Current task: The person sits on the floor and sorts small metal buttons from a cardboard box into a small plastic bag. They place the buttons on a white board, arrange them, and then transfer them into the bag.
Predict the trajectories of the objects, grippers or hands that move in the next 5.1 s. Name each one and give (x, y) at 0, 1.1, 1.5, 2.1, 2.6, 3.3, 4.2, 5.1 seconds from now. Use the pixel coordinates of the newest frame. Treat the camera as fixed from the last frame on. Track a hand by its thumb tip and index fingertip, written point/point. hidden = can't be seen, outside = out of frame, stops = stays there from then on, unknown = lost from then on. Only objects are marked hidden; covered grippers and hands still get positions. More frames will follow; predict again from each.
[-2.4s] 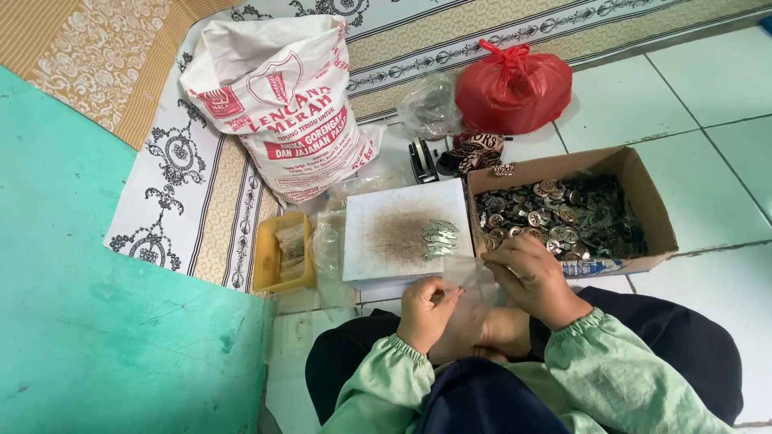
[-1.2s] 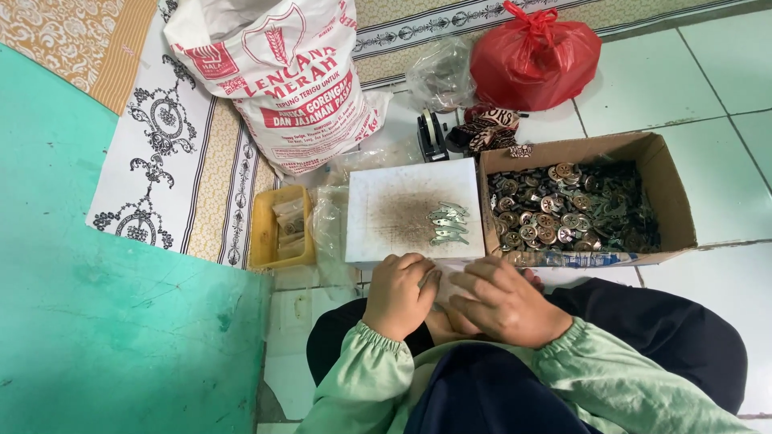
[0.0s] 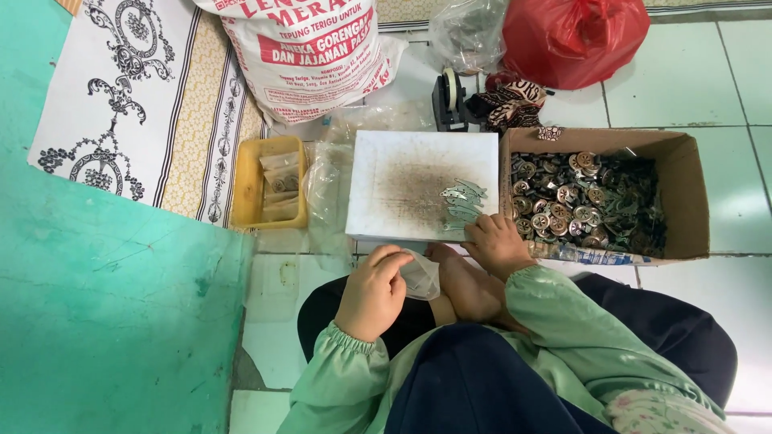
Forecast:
small clear plastic bag: (419, 276) (438, 266) (431, 259) (446, 260) (444, 211) (435, 236) (432, 244) (428, 251)
small flat metal piece: hidden hidden hidden hidden hidden (466, 207) (465, 191) hidden
left hand: (394, 271)/(410, 260) (403, 265)/(431, 240) (401, 262)/(422, 237) (416, 257)/(438, 236) (408, 214)/(429, 187) (403, 238)/(422, 211) (403, 247)/(421, 217) (396, 253)/(414, 225)
right hand: (464, 242)/(468, 229) (478, 226)/(478, 213) (478, 243)/(480, 239) (471, 253)/(479, 252) (489, 202)/(485, 196) (471, 218)/(475, 211) (484, 201)/(483, 198) (469, 244)/(471, 242)

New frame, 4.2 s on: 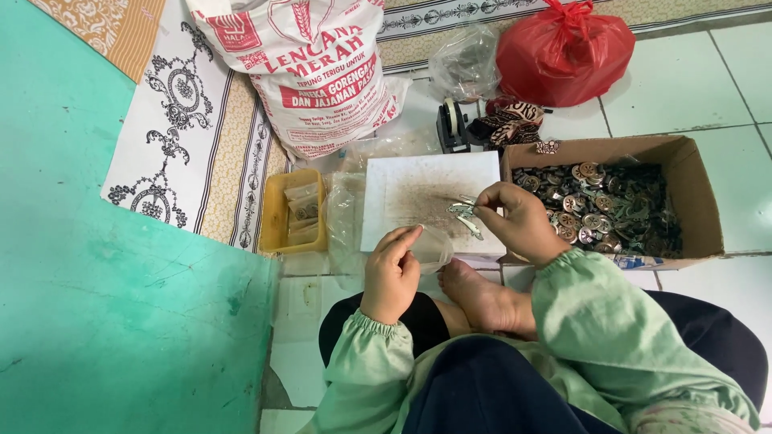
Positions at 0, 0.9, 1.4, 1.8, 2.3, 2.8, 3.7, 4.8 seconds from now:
small flat metal piece: (470, 225) (466, 237) (439, 245) hidden hidden hidden hidden hidden
small flat metal piece: hidden hidden hidden hidden hidden hidden (481, 209) (433, 251)
right hand: (479, 209)/(477, 206) (478, 256)/(480, 254) (460, 245)/(458, 245) (484, 193)/(478, 187) (473, 247)/(483, 226) (482, 224)/(478, 222) (489, 206)/(491, 202) (446, 226)/(442, 216)

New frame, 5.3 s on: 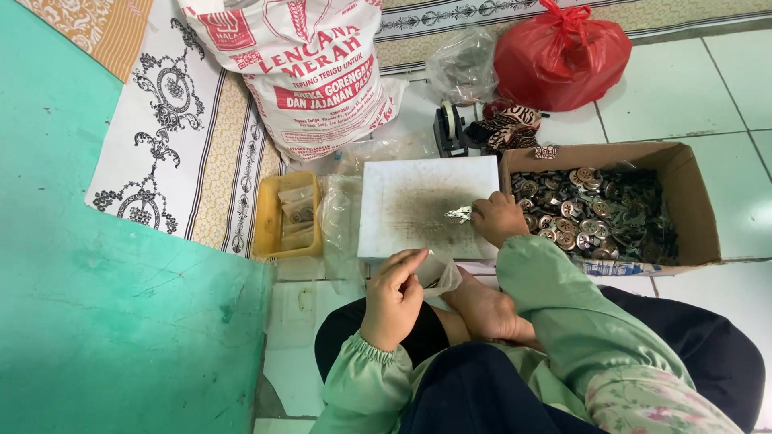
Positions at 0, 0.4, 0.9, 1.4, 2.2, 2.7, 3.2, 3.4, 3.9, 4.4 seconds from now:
small clear plastic bag: (439, 272) (437, 271) (436, 258) (432, 257) (434, 269) (431, 261) (453, 282) (456, 279) stops
small flat metal piece: hidden (465, 215) (435, 241) hidden hidden hidden hidden hidden hidden hidden
small flat metal piece: hidden hidden hidden (476, 211) (471, 191) (449, 193) hidden hidden hidden hidden
left hand: (411, 276)/(425, 250) (411, 274)/(423, 247) (412, 265)/(423, 240) (411, 260)/(420, 233) (410, 277)/(422, 248) (410, 267)/(420, 240) (421, 288)/(441, 259) (427, 283)/(445, 256) (432, 292)/(448, 263) (440, 278)/(454, 251)
right hand: (473, 213)/(477, 206) (475, 217)/(480, 214) (448, 238)/(444, 236) (472, 237)/(470, 229) (472, 195)/(478, 194) (469, 194)/(459, 187) (480, 193)/(474, 185) (487, 212)/(486, 202) (489, 223)/(489, 221) (468, 269)/(466, 259)

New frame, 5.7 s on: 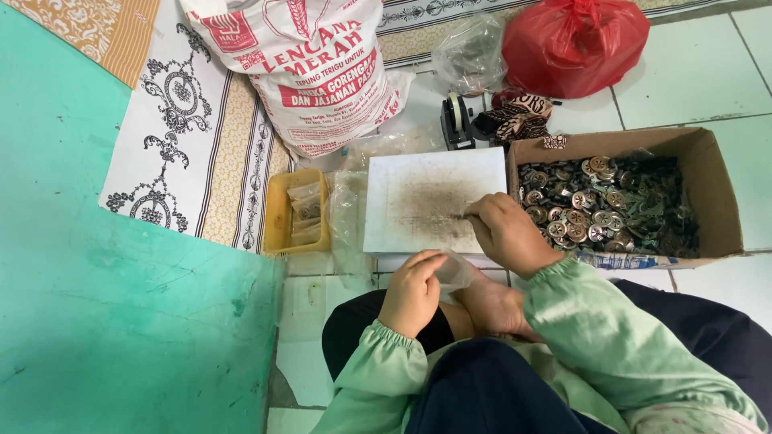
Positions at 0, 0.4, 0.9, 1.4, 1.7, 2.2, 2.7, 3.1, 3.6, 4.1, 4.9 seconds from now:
small clear plastic bag: (455, 271) (445, 272) (447, 271) (461, 287) (468, 287) (473, 297) (486, 313) (504, 332) (501, 298) (475, 194) (469, 213)
left hand: (429, 269)/(446, 260) (425, 266)/(439, 248) (413, 278)/(434, 255) (434, 286)/(450, 265) (441, 286)/(456, 265) (455, 285)/(475, 264) (456, 317)/(475, 313) (477, 350)/(459, 341) (466, 257)/(465, 256) (455, 211)/(460, 202) (463, 271)/(463, 257)
right hand: (469, 215)/(469, 214) (460, 258)/(465, 260) (488, 202)/(488, 197) (487, 205)/(492, 210) (494, 200)/(490, 208) (489, 275)/(495, 285) (508, 317)/(517, 316) (521, 319)/(541, 318) (515, 260)/(514, 251) (493, 208)/(493, 203) (495, 266)/(495, 259)

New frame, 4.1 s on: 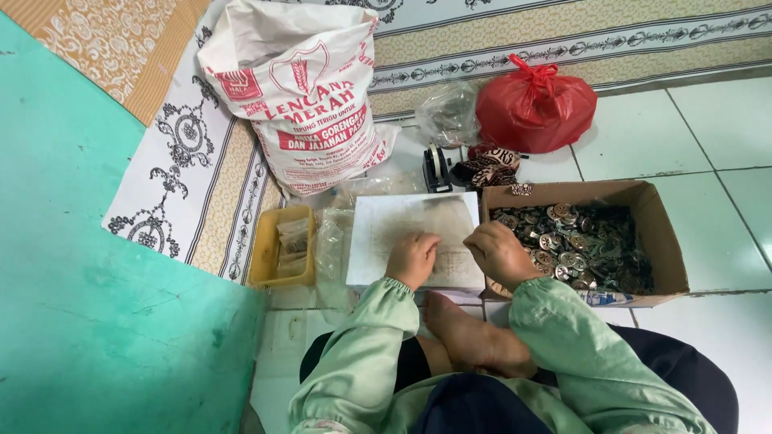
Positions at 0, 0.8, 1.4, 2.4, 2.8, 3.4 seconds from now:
small clear plastic bag: (450, 231) (447, 251) (448, 251) (453, 272) stops
left hand: (432, 246)/(437, 238) (441, 305)/(440, 291) (433, 298)/(444, 275) (442, 257)/(445, 233) stops
right hand: (466, 244)/(466, 240) (471, 302)/(471, 294) (479, 293)/(460, 275) (447, 258)/(448, 231) (449, 255)/(449, 228) (449, 263)/(449, 235)

